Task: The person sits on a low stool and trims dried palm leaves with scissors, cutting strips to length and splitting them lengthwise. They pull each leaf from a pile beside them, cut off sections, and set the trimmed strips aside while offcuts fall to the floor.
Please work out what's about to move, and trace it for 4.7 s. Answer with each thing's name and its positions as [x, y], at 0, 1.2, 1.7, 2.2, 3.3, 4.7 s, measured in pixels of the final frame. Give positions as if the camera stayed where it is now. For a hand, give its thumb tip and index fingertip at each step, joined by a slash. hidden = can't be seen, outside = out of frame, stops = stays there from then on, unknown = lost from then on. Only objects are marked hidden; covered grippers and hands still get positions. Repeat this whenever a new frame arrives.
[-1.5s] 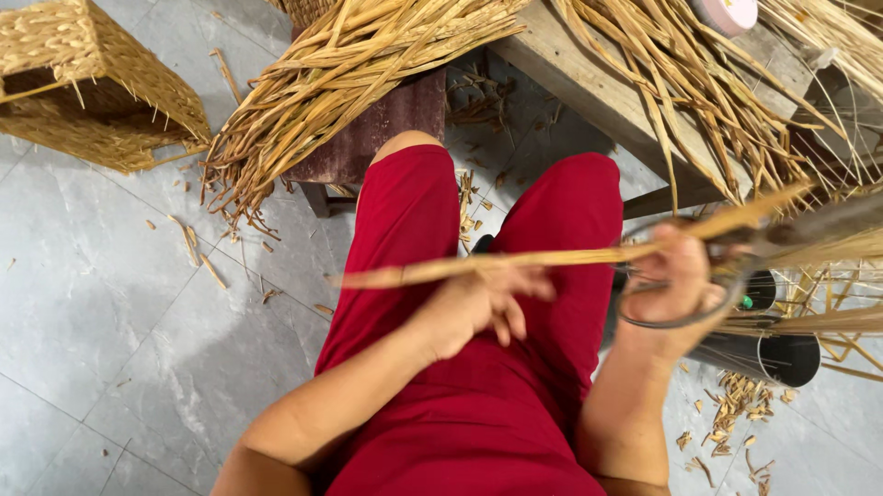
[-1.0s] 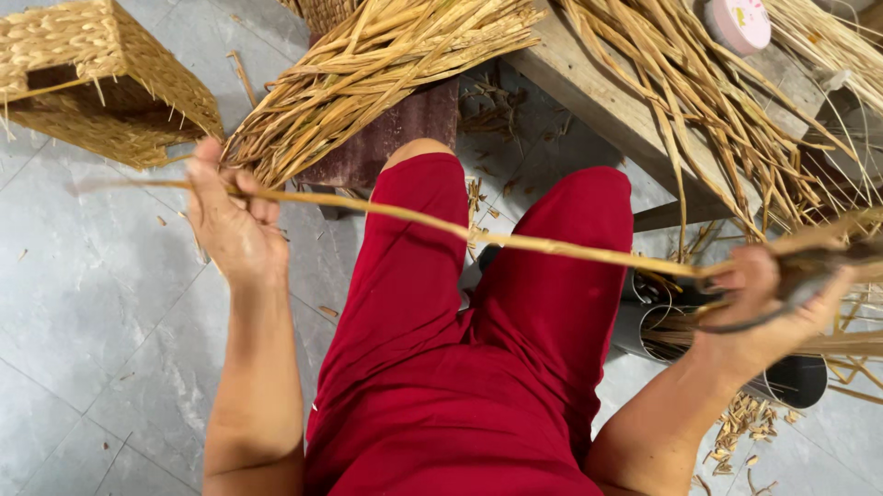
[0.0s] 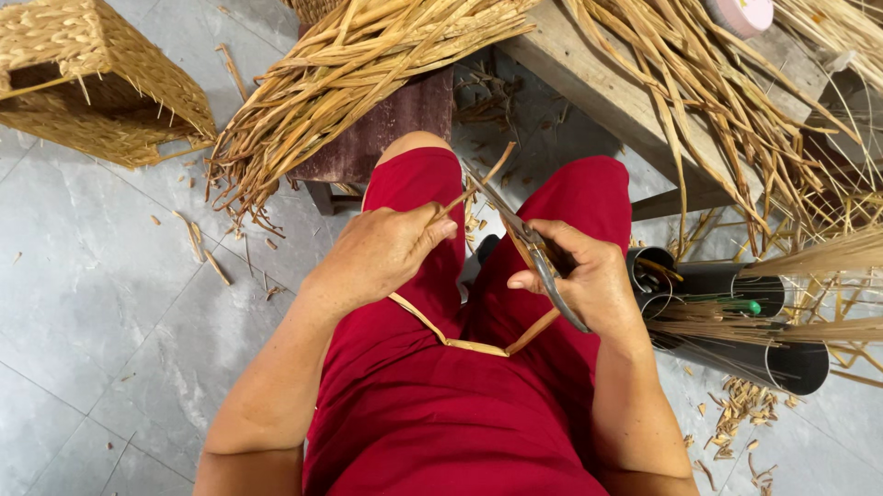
large metal scissors: [527, 241] [564, 216] hidden hidden [646, 158] [534, 239]
dried palm leaf strip: [462, 344] [511, 251] hidden hidden hidden hidden
left hand: [453, 225]/[428, 237] [545, 203]/[548, 170] [443, 152]/[432, 112] [402, 102]/[393, 85] [450, 300]/[438, 288] [511, 206]/[509, 203]
right hand: [511, 282]/[527, 230] [528, 240]/[547, 204] unknown

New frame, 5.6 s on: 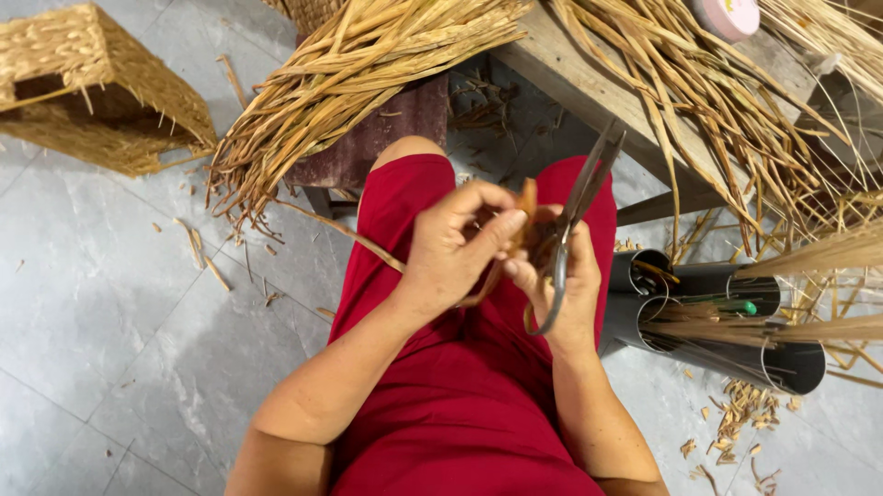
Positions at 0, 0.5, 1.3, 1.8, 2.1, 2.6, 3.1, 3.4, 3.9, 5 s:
large metal scissors: [564, 227] [623, 206] [590, 219] [576, 213] [574, 202] outside [828, 141] [777, 178] [771, 205] [691, 153]
dried palm leaf strip: [455, 302] [460, 290] [391, 279] [398, 280] [462, 283] [675, 155] hidden hidden hidden hidden
dried palm leaf strip: hidden hidden hidden hidden hidden hidden hidden hidden [387, 95] [536, 62]
left hand: [516, 214]/[514, 209] [377, 234]/[356, 266] [400, 216]/[414, 207] [418, 230]/[428, 221] [490, 254]/[486, 257] [445, 190]/[446, 182] [469, 19]/[457, 13] [415, 86]/[412, 67] [414, 75]/[409, 66] [540, 80]/[550, 66]
right hand: [510, 263]/[548, 215] [562, 232]/[593, 197] [563, 271]/[579, 203] [554, 254]/[562, 200] [520, 240]/[548, 192] [882, 158]/outside [806, 111]/[809, 111] [764, 164]/[755, 165] [753, 198]/[751, 196] [664, 155]/[674, 146]

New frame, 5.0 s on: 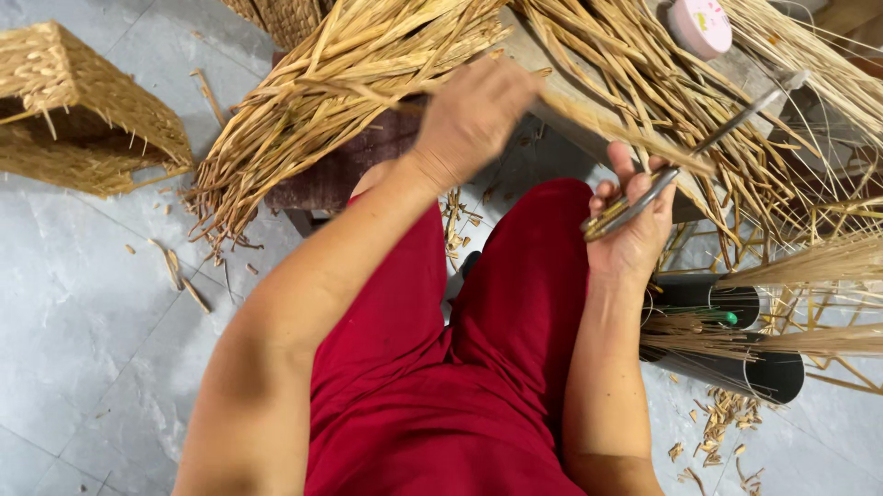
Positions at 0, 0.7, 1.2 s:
large metal scissors: [671, 172] [664, 178] [756, 258]
dried palm leaf strip: [517, 85] [503, 179] [609, 274]
thin dried palm leaf strip: hidden [441, 142] [378, 94]
left hand: [521, 102]/[531, 89] [460, 154]/[438, 124] [379, 72]/[375, 62]
right hand: [644, 175]/[654, 165] [628, 171]/[642, 171] [759, 235]/[758, 230]

